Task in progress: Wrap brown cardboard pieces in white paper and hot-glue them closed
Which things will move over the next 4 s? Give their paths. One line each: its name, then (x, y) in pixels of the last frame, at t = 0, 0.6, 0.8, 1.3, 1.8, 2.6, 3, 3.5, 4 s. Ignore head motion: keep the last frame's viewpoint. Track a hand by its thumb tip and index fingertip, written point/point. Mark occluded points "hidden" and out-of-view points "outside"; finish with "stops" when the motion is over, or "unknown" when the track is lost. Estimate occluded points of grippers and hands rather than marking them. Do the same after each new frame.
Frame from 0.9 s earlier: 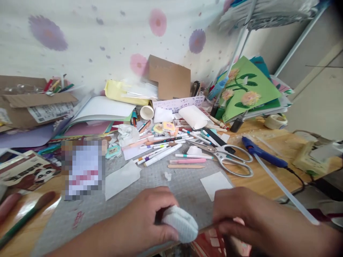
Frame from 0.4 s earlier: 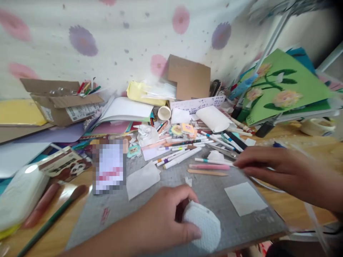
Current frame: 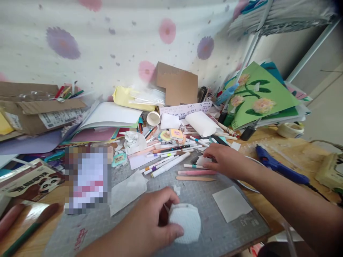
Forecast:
round white paper-wrapped piece: (185, 222) (173, 206) (176, 213) stops
small white paper scrap: (204, 161) (205, 161) (207, 161) (206, 186) (196, 187) (195, 183) (191, 179) (201, 199) (186, 174)
left hand: (178, 232)/(178, 216) (166, 203)/(165, 192) (164, 185)/(161, 179) (202, 180)/(203, 190) (193, 183)/(197, 194) (192, 181)/(198, 184) (197, 188)/(198, 189) (205, 199)/(204, 214) (188, 175)/(186, 185)
right hand: (205, 163)/(204, 161) (205, 166)/(204, 164) (205, 163)/(208, 167) (214, 177)/(215, 178) (198, 189)/(206, 192) (196, 184)/(200, 190) (195, 185)/(200, 191) (203, 191)/(195, 180) unknown

